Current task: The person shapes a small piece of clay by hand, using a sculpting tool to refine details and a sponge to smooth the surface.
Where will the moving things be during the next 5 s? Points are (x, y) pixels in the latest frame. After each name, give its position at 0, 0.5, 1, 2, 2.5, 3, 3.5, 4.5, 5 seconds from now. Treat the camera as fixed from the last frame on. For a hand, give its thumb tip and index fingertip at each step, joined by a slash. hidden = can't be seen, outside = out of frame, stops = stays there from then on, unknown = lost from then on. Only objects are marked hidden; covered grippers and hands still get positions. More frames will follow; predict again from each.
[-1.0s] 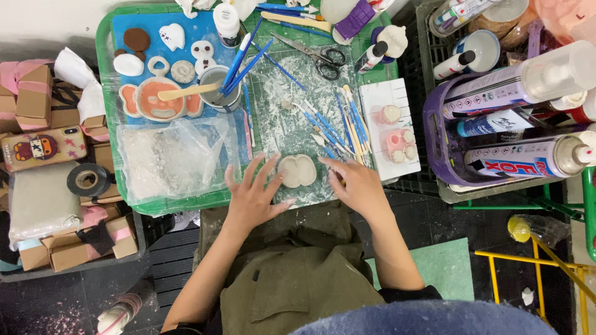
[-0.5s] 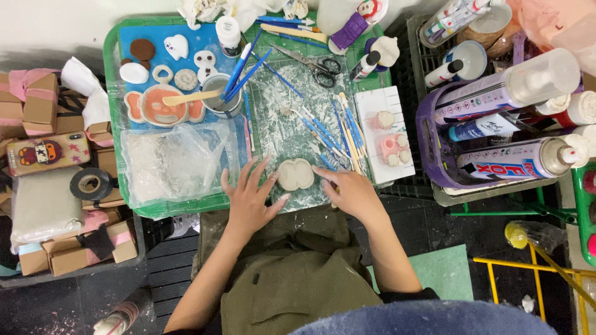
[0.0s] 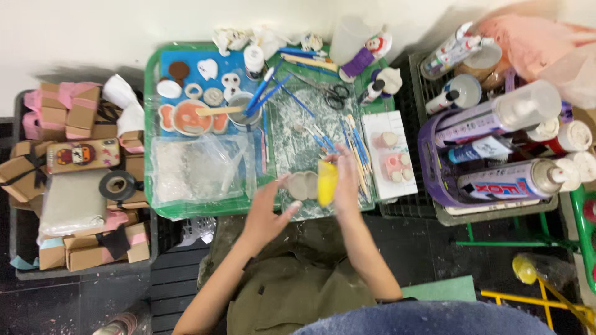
round yellow sponge: (326, 182) (285, 150) (279, 119) stops
small bit of grey clay: (298, 128) hidden hidden (327, 157) (305, 183) (307, 203) (305, 200) (306, 204) (353, 188)
left hand: (298, 206)/(286, 175) (280, 166)/(276, 144) (287, 164)/(280, 144) (294, 166)/(296, 156) (298, 188)/(301, 179) (303, 208)/(302, 200) (300, 202)/(303, 193) (301, 209)/(292, 202) (276, 172)/(263, 171)
right hand: (342, 155)/(335, 144) (296, 151)/(298, 140) (306, 126)/(301, 114) (315, 153)/(319, 142) (312, 183)/(309, 177) (312, 199)/(311, 196) (308, 201)/(310, 195) (308, 207)/(311, 203) (357, 187)/(359, 186)

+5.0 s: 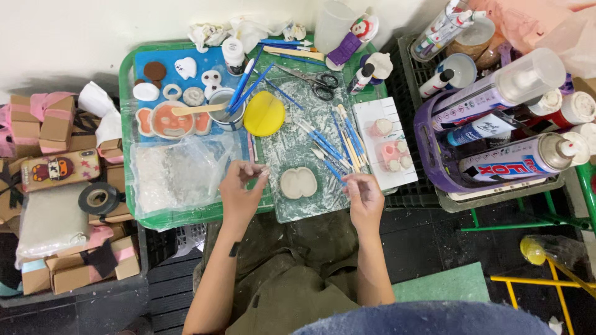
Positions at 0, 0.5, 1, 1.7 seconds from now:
small bit of grey clay: (346, 183) (334, 189) (295, 194) (324, 176)
left hand: (266, 172)/(252, 172) (284, 182)/(272, 157) (295, 203)/(293, 192) (285, 162)/(272, 148)
right hand: (350, 183)/(352, 182) (337, 188)/(334, 184) (303, 199)/(302, 193) (324, 177)/(329, 176)

